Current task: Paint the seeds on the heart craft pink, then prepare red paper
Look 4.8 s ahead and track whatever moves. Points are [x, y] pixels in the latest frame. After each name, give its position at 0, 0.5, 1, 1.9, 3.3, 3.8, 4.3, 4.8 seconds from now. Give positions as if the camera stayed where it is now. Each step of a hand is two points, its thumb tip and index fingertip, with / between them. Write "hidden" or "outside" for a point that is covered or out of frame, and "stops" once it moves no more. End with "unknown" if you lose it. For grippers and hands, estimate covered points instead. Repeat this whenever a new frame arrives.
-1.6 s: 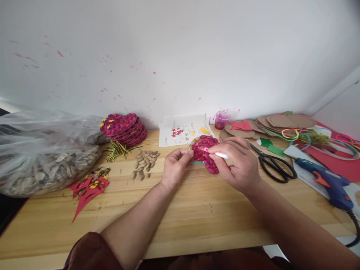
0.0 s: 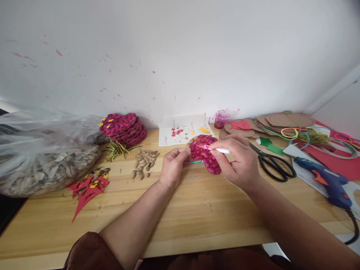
white-handled paintbrush: [217, 149] [218, 148] [218, 147] [224, 143] [221, 145] [222, 144] stops
right hand: [214, 149]/[212, 149] [216, 148]/[214, 147] [217, 147]/[214, 147] [222, 143]/[220, 143] [220, 145]/[217, 145] [220, 144]/[219, 145] stops

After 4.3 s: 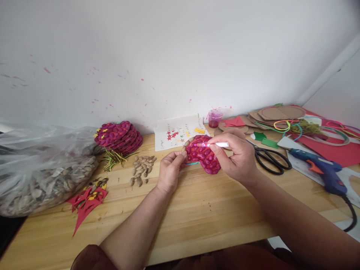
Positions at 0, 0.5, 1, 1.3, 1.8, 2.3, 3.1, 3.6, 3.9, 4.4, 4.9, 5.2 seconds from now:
white-handled paintbrush: [214, 145] [215, 143] [216, 142] [218, 144] [217, 146] [219, 142] [215, 149] [212, 155] [216, 151] [214, 151] [219, 145] [219, 144]
right hand: [213, 144]/[210, 145] [214, 143]/[212, 143] [216, 143]/[214, 143] [218, 145]/[215, 144] [218, 147]/[216, 145] [219, 143]/[218, 141] [215, 150]/[214, 148] [212, 154]/[211, 154] [215, 152]/[214, 151] [216, 151]/[214, 149] [218, 146]/[218, 145] [219, 145]/[218, 143]

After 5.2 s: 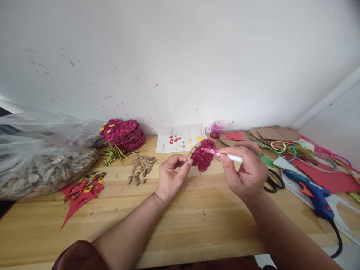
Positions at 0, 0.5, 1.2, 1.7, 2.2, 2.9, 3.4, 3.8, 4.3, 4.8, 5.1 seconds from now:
pink seed-covered cardboard heart: [202, 154] [202, 156] [203, 157] [200, 155] [196, 155] [195, 157] [194, 155] [193, 154] [194, 155] stops
white-handled paintbrush: [222, 154] [218, 156] [217, 156] [219, 156] [211, 161] [207, 164] [206, 164] [207, 164] [206, 163] [238, 129] [225, 119]
left hand: [191, 161]/[189, 164] [191, 158]/[186, 164] [189, 157]/[185, 164] [187, 156]/[183, 163] [186, 154]/[183, 162] [186, 155]/[184, 162] [184, 153]/[181, 161] [183, 152]/[181, 160] [186, 154]/[182, 162] [186, 154]/[184, 161] [186, 153]/[184, 160]
right hand: [221, 156]/[221, 154] [218, 157]/[218, 155] [217, 156]/[216, 153] [220, 156]/[219, 154] [211, 160]/[210, 160] [207, 164]/[205, 165] [207, 164]/[204, 164] [206, 164]/[205, 164] [207, 162]/[204, 162] [238, 125]/[236, 127] [223, 117]/[223, 119]

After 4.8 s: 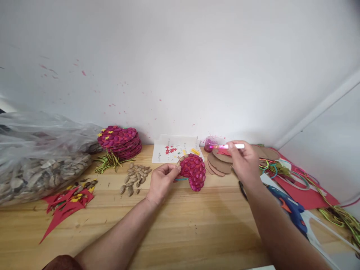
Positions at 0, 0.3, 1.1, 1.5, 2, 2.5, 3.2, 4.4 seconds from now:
white-handled paintbrush: [229, 146] [218, 135] [213, 139] [214, 136] [217, 136] [220, 134] [210, 161] [208, 163]
left hand: [182, 166]/[179, 173] [182, 166]/[179, 171] [183, 168]/[182, 170] [184, 168]/[182, 171] [185, 169]/[183, 172] [185, 169]/[183, 172] [187, 172]/[184, 174] [187, 172]/[184, 174]
right hand: [229, 143]/[227, 145] [216, 134]/[216, 135] [210, 138]/[211, 140] [213, 136]/[213, 138] [215, 135]/[215, 137] [220, 131]/[220, 133] [211, 163]/[208, 159] [207, 164]/[206, 162]

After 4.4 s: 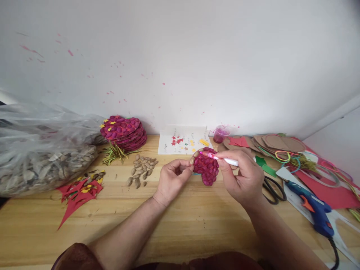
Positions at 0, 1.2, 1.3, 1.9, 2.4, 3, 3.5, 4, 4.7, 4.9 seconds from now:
white-handled paintbrush: [221, 159] [223, 155] [223, 155] [221, 158] [225, 156] [225, 155] [225, 156] [225, 157] [227, 154] [228, 155]
right hand: [219, 160]/[218, 158] [223, 156]/[220, 154] [223, 156]/[221, 155] [221, 158]/[218, 157] [225, 156]/[221, 155] [225, 156]/[222, 155] [224, 158]/[222, 156] [225, 158]/[223, 157] [228, 156]/[226, 154] [228, 157]/[227, 153]

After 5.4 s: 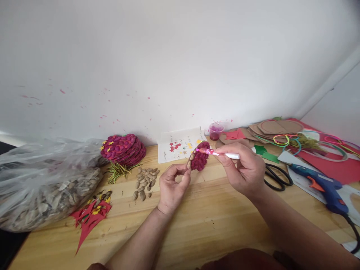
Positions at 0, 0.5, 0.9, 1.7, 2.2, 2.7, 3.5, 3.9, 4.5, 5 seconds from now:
right hand: [220, 156]/[217, 153] [221, 153]/[219, 150] [220, 155]/[217, 153] [223, 152]/[220, 149] [222, 153]/[219, 150] [220, 156]/[218, 152] [217, 159]/[213, 156] [219, 155]/[216, 152] [216, 159]/[212, 158] [219, 157]/[215, 154]

